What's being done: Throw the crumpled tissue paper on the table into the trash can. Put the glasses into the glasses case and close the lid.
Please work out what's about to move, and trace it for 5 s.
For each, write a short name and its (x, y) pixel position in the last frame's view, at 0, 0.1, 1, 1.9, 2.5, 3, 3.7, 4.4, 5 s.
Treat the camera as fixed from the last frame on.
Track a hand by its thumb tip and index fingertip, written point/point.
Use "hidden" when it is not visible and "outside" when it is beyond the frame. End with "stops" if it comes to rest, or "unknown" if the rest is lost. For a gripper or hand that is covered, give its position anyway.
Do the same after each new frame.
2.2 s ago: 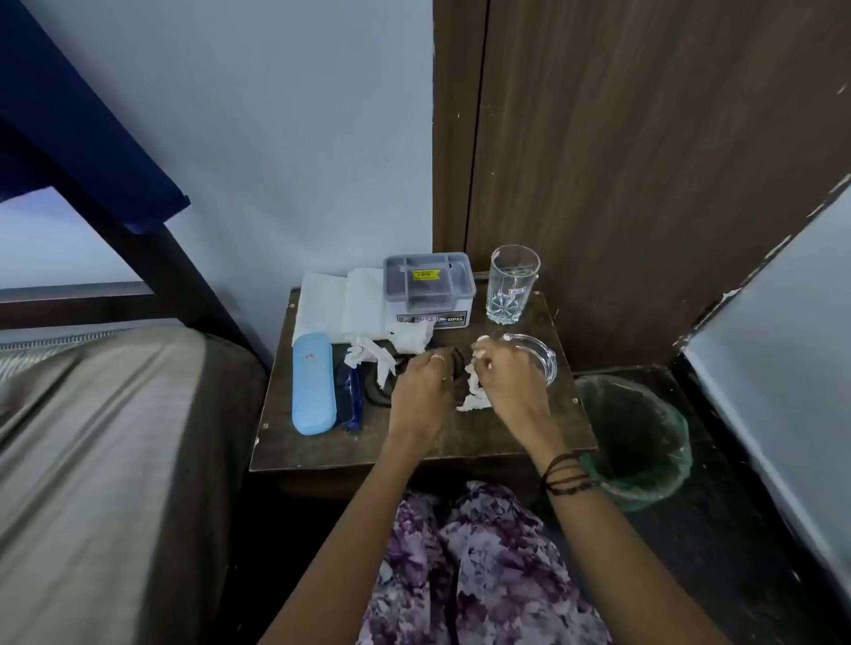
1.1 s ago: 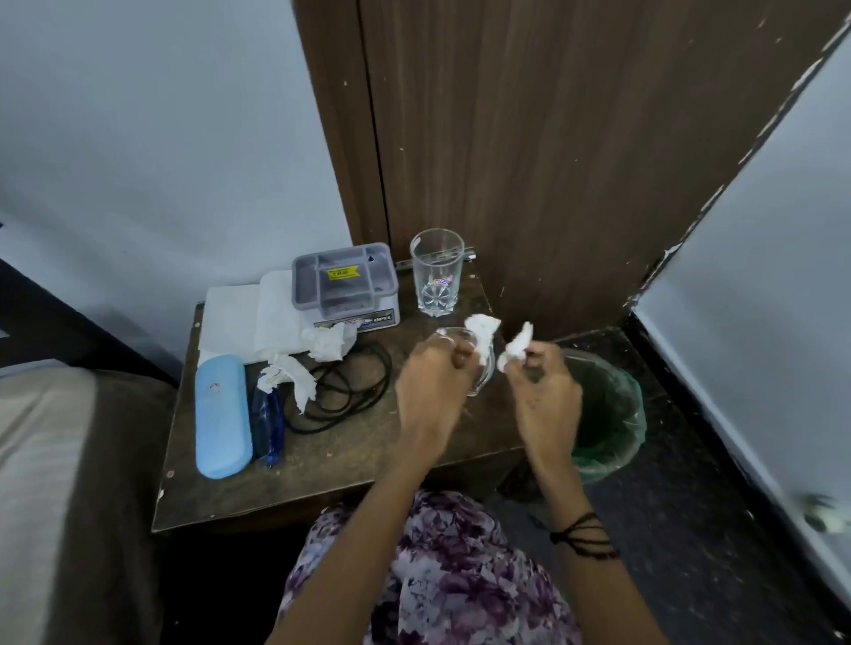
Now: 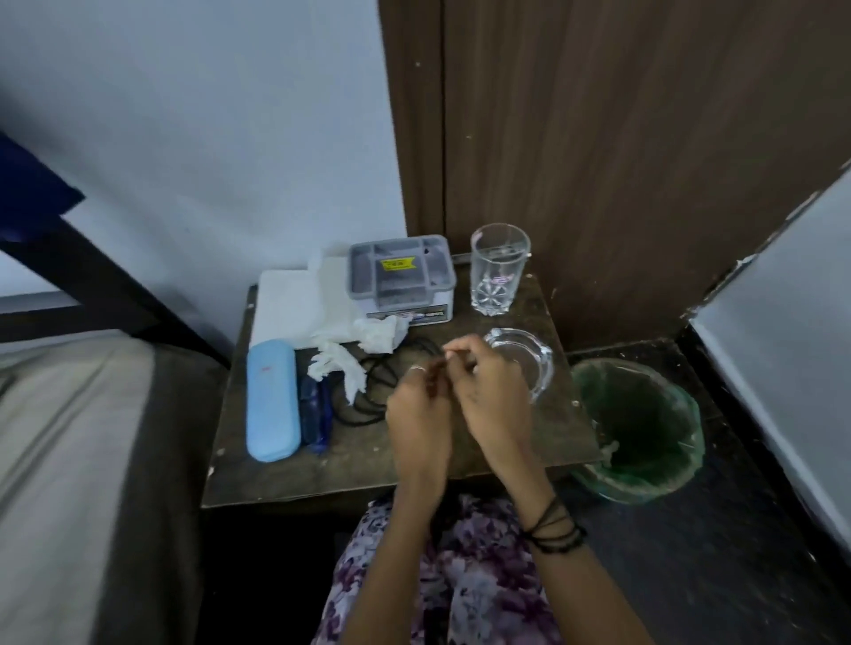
large crumpled white tissue: (382, 334) (382, 334) (407, 326) (680, 386) hidden hidden hidden hidden hidden
ragged crumpled white tissue: (338, 366) (338, 366) (334, 342) (652, 384) hidden hidden hidden hidden hidden
light blue glasses case: (273, 400) (273, 400) (273, 400) (273, 400) (273, 400) (273, 400) (268, 388) (290, 354) (438, 381)
left hand: (438, 372)/(447, 358) (383, 367)/(388, 351) (325, 352)/(326, 357) (647, 394)/(651, 364) (591, 400)/(597, 375) (414, 410)/(417, 383) (288, 407)/(259, 379) (313, 377)/(227, 365) (438, 430)/(366, 374)
right hand: (451, 352)/(445, 346) (403, 348)/(402, 344) (417, 333)/(427, 349) (679, 396)/(695, 396) (620, 379)/(611, 376) (435, 384)/(429, 379) (294, 394)/(298, 394) (277, 386)/(313, 359) (457, 414)/(450, 354)

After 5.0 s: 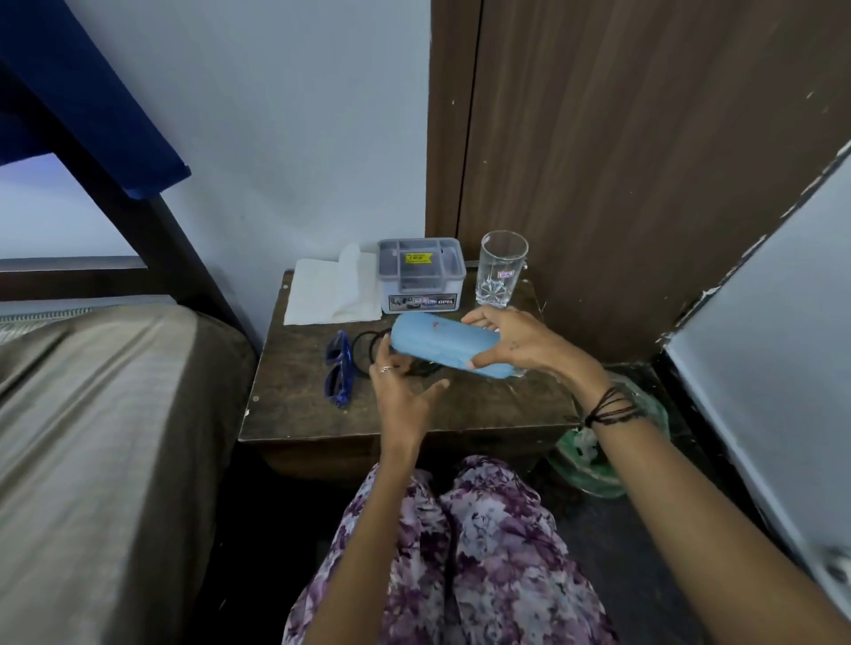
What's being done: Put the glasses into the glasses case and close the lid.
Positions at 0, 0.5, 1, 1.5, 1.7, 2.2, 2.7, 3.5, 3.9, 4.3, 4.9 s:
light blue glasses case: (452, 344) (444, 393) (437, 393) (438, 385) (438, 385) (442, 384) (435, 386) (437, 385) (433, 386) stops
blue sunglasses: (339, 368) (339, 368) (339, 368) (339, 368) (339, 368) (341, 370) (362, 310) (444, 400) (439, 402) (438, 402) hidden
left hand: (451, 379)/(395, 333) (420, 409)/(398, 372) (420, 421)/(392, 357) (419, 422)/(391, 347) (419, 422)/(391, 355) (411, 417)/(394, 370) (419, 422)/(391, 356) (418, 423)/(392, 358) (420, 425)/(398, 362) (420, 424)/(382, 346) (418, 422)/(397, 360)
right hand: (468, 366)/(463, 323) (468, 409)/(451, 369) (459, 397)/(445, 359) (453, 344)/(450, 338) (452, 344)/(449, 323) (331, 359)/(360, 366) (358, 317)/(367, 323) (455, 371)/(447, 381) (450, 377)/(442, 382) (446, 387)/(454, 322) (459, 403)/(454, 379)

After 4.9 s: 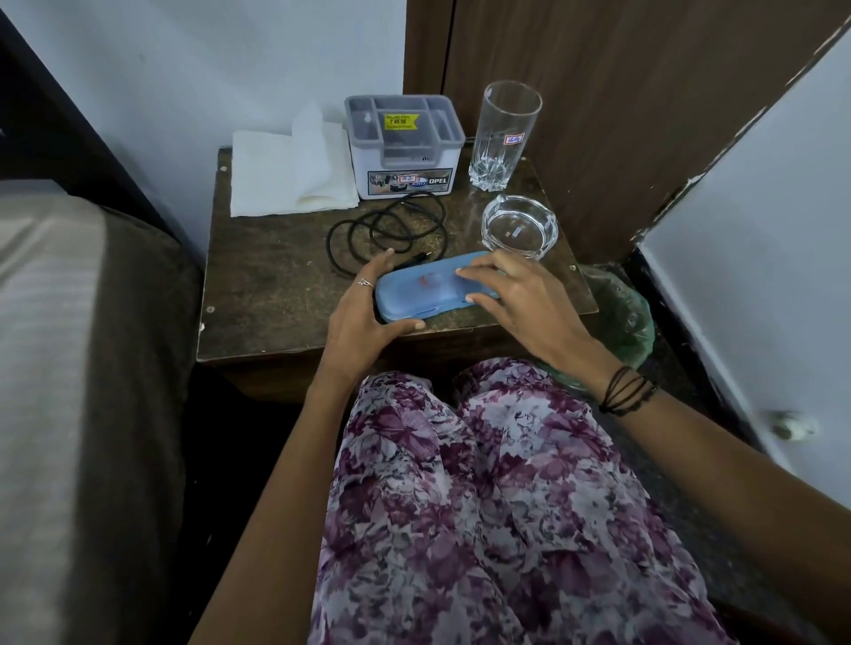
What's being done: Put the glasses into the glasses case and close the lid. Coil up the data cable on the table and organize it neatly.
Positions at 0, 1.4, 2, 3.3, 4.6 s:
light blue glasses case: (436, 286) (267, 263) (219, 241) (283, 204) (283, 204)
black data cable: (388, 233) (388, 233) (388, 233) (399, 244) (372, 213)
left hand: (422, 322)/(390, 250) (259, 290)/(230, 248) (237, 257)/(238, 234) (362, 271)/(352, 275) (379, 138)/(371, 92)
right hand: (472, 295)/(463, 269) (326, 306)/(339, 246) (241, 305)/(278, 268) (406, 290)/(401, 287) (369, 210)/(354, 228)

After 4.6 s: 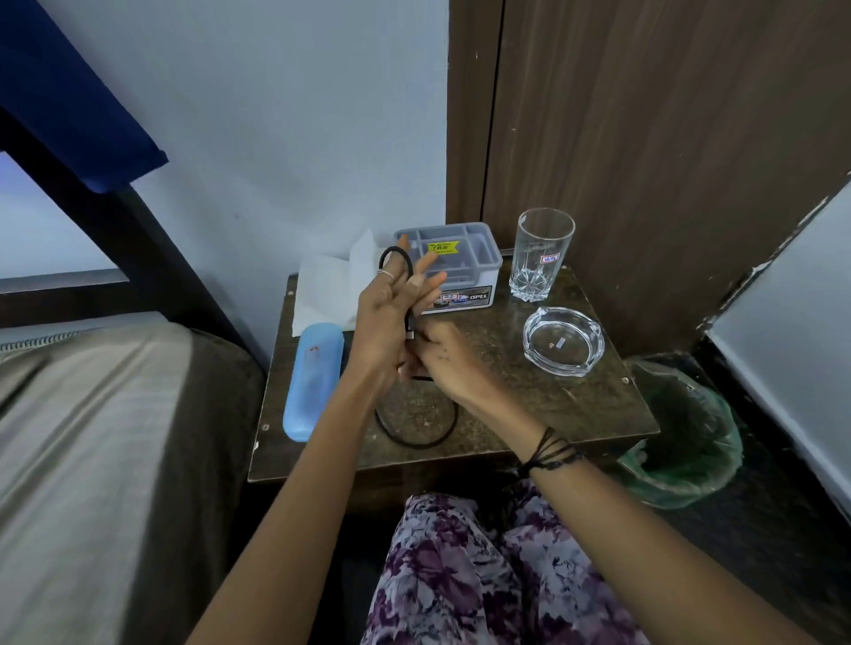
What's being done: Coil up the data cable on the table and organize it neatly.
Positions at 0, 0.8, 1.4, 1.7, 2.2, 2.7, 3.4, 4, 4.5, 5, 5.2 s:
black data cable: (411, 343) (394, 284) (398, 301) (408, 288) (415, 294) (415, 284) (434, 315) (413, 275) (446, 331) (454, 340) (454, 330)
left hand: (418, 278)/(411, 240) (397, 256)/(444, 258) (400, 271)/(425, 312) (401, 258)/(450, 270) (426, 296)/(437, 319) (414, 254)/(459, 251) (432, 282)/(472, 315) (427, 269)/(445, 271) (467, 348)/(469, 358) (446, 343)/(464, 351) (446, 327)/(450, 325)
right hand: (409, 336)/(395, 355) (417, 292)/(408, 323) (420, 285)/(421, 291) (439, 265)/(418, 273) (438, 301)/(438, 309) (444, 293)/(422, 313) (464, 276)/(455, 292) (437, 340)/(431, 329) (468, 306)/(461, 294) (466, 307)/(453, 300) (468, 305)/(454, 298)

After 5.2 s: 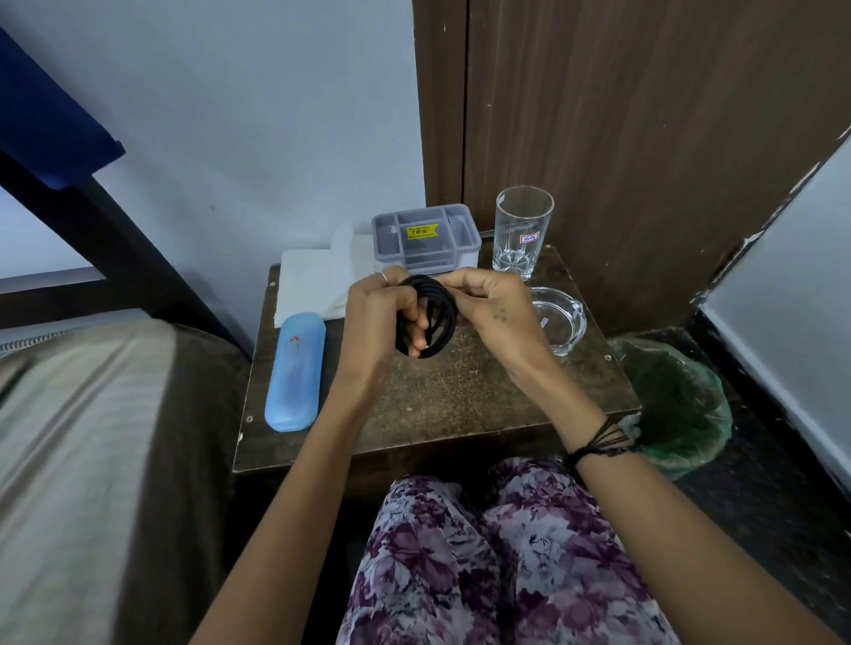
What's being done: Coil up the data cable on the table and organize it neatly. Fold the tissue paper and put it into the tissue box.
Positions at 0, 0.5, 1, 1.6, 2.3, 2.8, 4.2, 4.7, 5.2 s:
black data cable: (425, 315) (441, 313) (444, 323) (437, 334) (429, 341) (411, 346) (391, 359) (360, 351) (348, 351)
left hand: (416, 312)/(419, 311) (429, 300)/(438, 297) (443, 320)/(448, 297) (432, 316)/(433, 303) (416, 331)/(419, 311) (393, 328)/(398, 334) (390, 370)/(381, 335) (348, 357)/(343, 317) (317, 291)/(312, 275)
right hand: (440, 289)/(426, 283) (453, 279)/(442, 278) (456, 298)/(450, 292) (460, 316)/(450, 315) (424, 356)/(420, 327) (440, 362)/(428, 327) (419, 362)/(410, 351) (381, 353)/(383, 336) (377, 301)/(387, 318)

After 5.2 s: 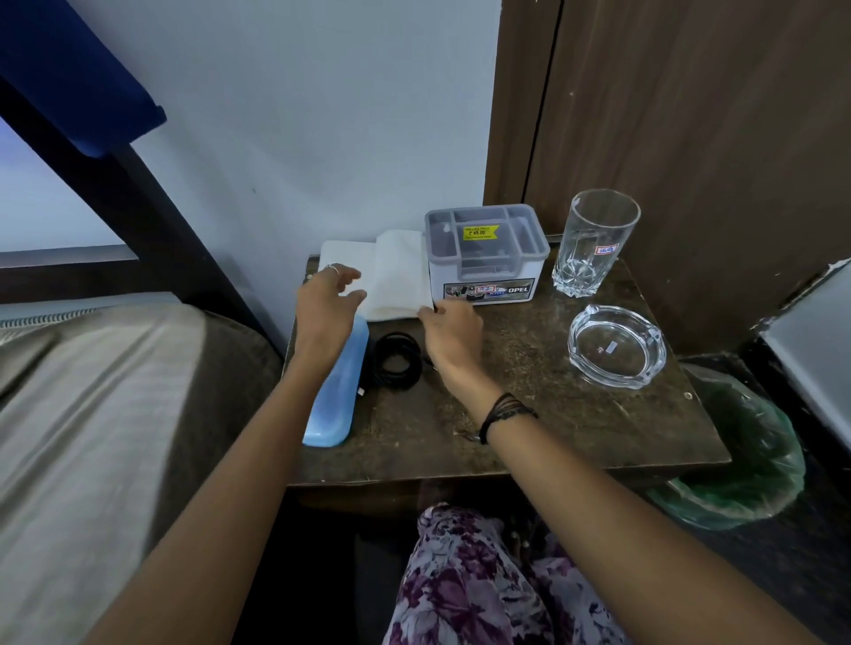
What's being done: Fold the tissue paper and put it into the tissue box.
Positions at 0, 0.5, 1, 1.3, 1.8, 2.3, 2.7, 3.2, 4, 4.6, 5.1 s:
stack of flat white tissues: (378, 275) (369, 271) (371, 271) (368, 256) (448, 254) (502, 379) (490, 377) (489, 373) (485, 371) stops
left hand: (362, 290)/(356, 272) (361, 301)/(308, 289) (362, 305)/(335, 296) (357, 282)/(345, 287) (412, 286)/(368, 264) (476, 418)/(440, 387) (454, 412)/(416, 368) (446, 417)/(438, 394) (460, 397)/(452, 379) (504, 374)/(498, 369) (504, 390)/(476, 358)
right hand: (426, 307)/(438, 328) (411, 283)/(422, 310) (408, 304)/(419, 317) (394, 287)/(396, 298) (512, 286)/(510, 289) (553, 404)/(558, 419) (547, 387)/(553, 373) (540, 382)/(553, 358) (533, 392)/(541, 357) (534, 395)/(540, 352) (540, 377)/(540, 363)

